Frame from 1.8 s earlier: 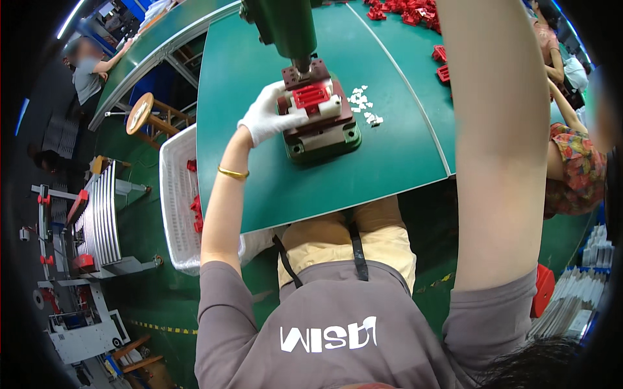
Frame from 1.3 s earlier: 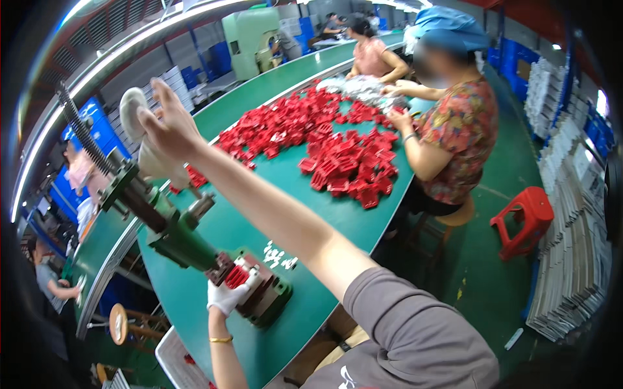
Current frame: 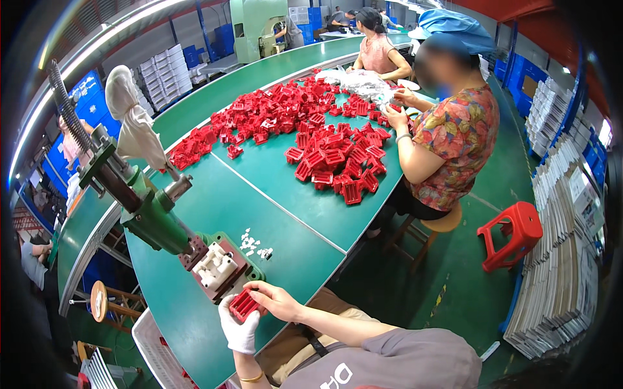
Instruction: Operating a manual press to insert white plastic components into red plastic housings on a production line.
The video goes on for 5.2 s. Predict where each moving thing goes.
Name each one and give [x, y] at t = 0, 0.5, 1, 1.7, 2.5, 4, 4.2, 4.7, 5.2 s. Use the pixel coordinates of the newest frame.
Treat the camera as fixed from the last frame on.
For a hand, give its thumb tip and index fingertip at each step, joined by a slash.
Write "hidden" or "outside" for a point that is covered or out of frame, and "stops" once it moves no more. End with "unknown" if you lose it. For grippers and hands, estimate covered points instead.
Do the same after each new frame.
red plastic housing: [244, 304] [264, 279] [264, 286] [265, 286] [199, 335] hidden hidden hidden hidden
red plastic housing: [351, 193] [351, 193] [351, 193] [351, 193] [351, 193] [244, 286] [227, 280] [210, 264] [213, 268]
left hand: [257, 313]/[232, 296] [271, 291]/[249, 272] [268, 296]/[259, 276] [273, 299]/[246, 284] [209, 339]/[191, 326] [254, 299]/[229, 277] [239, 293]/[214, 276] [216, 271]/[201, 260] [213, 285]/[184, 266]
right hand: [252, 294]/[245, 287] [276, 275]/[269, 261] [274, 285]/[268, 267] [280, 279]/[264, 271] [279, 279]/[271, 266] [258, 292]/[247, 270] [255, 291]/[246, 262] [266, 282]/[262, 274] [250, 243]/[248, 237]

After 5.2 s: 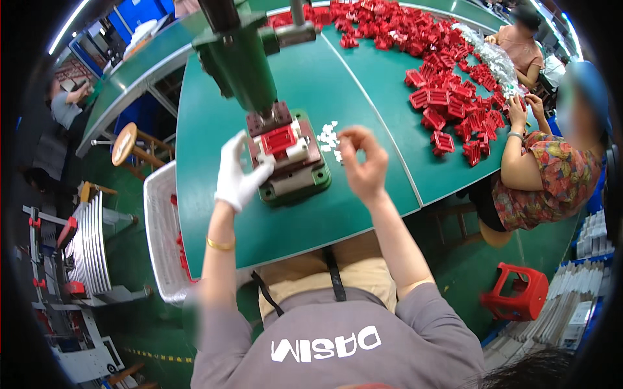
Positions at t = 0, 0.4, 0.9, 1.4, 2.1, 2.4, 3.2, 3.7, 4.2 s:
cloth-wrapped press lever: hidden outside outside [361, 148] [353, 158] [366, 147] [369, 145] [369, 147] [376, 118]
left hand: [268, 167]/[243, 134] [278, 233]/[263, 204] [301, 235]/[289, 206] [315, 240]/[308, 211] [324, 241]/[318, 211] [301, 220]/[289, 193] [286, 151]/[267, 132] [279, 158]/[282, 126] [273, 152]/[272, 125]
right hand: [342, 142]/[343, 134] outside outside [397, 192]/[367, 177] [386, 202]/[360, 189] [414, 192]/[372, 170] [430, 185]/[375, 160] [428, 193]/[372, 166] [467, 156]/[390, 116]

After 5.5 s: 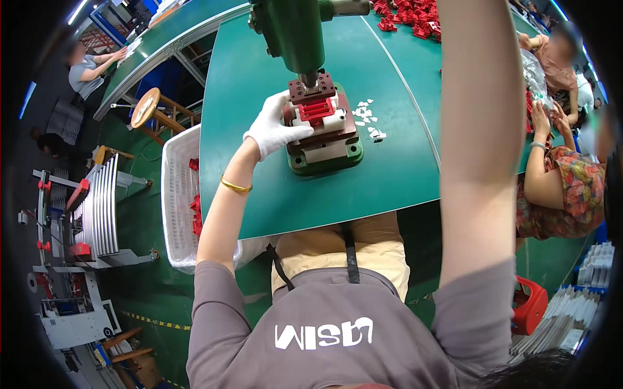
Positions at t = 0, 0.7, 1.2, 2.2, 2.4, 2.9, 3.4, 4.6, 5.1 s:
red plastic housing: [315, 110] [296, 113] [315, 161] [316, 167] [316, 170] [315, 174] [307, 176] hidden hidden
red plastic housing: [478, 140] [478, 140] [478, 140] [478, 140] [478, 140] [478, 140] [478, 140] [473, 141] [440, 150]
left hand: [313, 129]/[301, 94] [305, 127]/[289, 99] [319, 174]/[302, 141] [325, 184]/[301, 147] [329, 187]/[309, 150] [330, 194]/[309, 148] [318, 196]/[300, 154] [239, 171]/[225, 151] [310, 182]/[307, 156]

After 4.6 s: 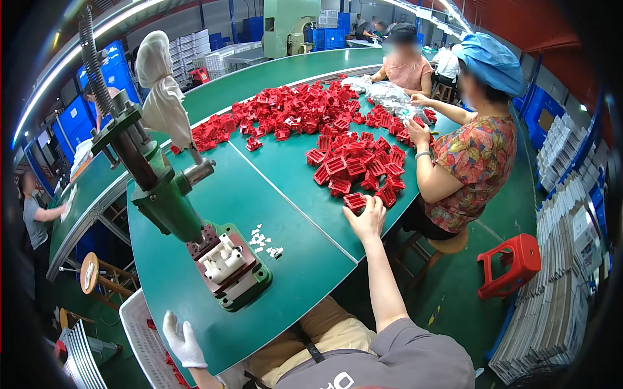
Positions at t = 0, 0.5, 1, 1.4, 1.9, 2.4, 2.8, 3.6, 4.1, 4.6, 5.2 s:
red plastic housing: [354, 202] [328, 232] [261, 295] [255, 300] [260, 286] [258, 293] [267, 305] [213, 270] [217, 252] [217, 256] [216, 261]
left hand: [185, 325]/[167, 312] [239, 314]/[227, 295] [272, 311]/[246, 279] [267, 315]/[245, 289] [273, 301]/[242, 271] [268, 309]/[243, 277] [268, 323]/[256, 285] [222, 279]/[203, 261] [223, 263]/[213, 244] [215, 249]/[197, 225] [200, 261]/[174, 225]
right hand: [347, 208]/[365, 196] [326, 244]/[336, 229] [273, 308]/[266, 278] [272, 312]/[261, 276] [275, 294]/[266, 277] [274, 303]/[269, 285] [276, 305]/[271, 288] [251, 285]/[246, 275] [265, 288]/[262, 284] [262, 293]/[261, 289] [258, 239]/[254, 240]

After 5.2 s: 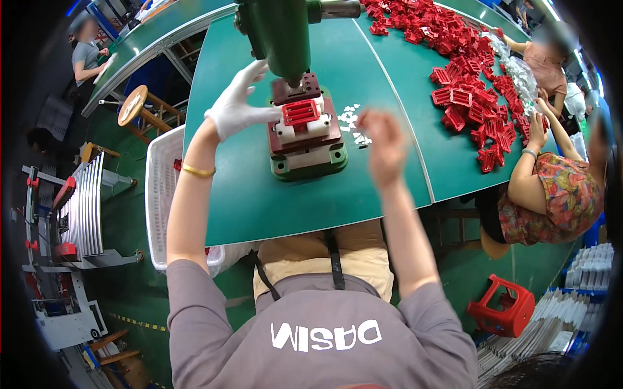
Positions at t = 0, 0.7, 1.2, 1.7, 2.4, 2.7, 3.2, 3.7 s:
cloth-wrapped press lever: hidden [400, 143] [394, 148] [420, 80] [440, 6] hidden hidden hidden
red plastic housing: [300, 112] [300, 112] [300, 112] [300, 112] [300, 112] [301, 113] [286, 104] [294, 162]
left hand: [278, 111]/[265, 61] [287, 238]/[280, 209] [307, 236]/[305, 207] [296, 216]/[291, 184] [284, 177]/[269, 143] [301, 135]/[290, 101] [300, 114]/[291, 91] [308, 175]/[281, 139]
right hand: [370, 118]/[362, 116] [498, 195]/[416, 140] [421, 191]/[409, 169] unknown

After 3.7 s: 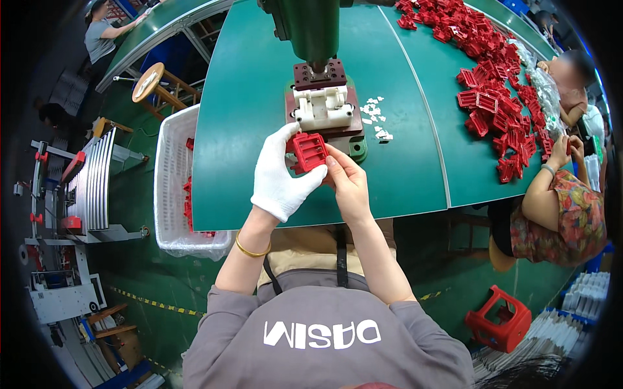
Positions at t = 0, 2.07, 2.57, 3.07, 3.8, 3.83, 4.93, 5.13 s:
left hand: [322, 167]/[296, 126] [345, 78]/[327, 43] [315, 95]/[321, 61] [301, 100]/[297, 52] [284, 81]/[293, 79] [268, 78]/[286, 78] [300, 118]/[290, 97] [297, 133]/[290, 109]

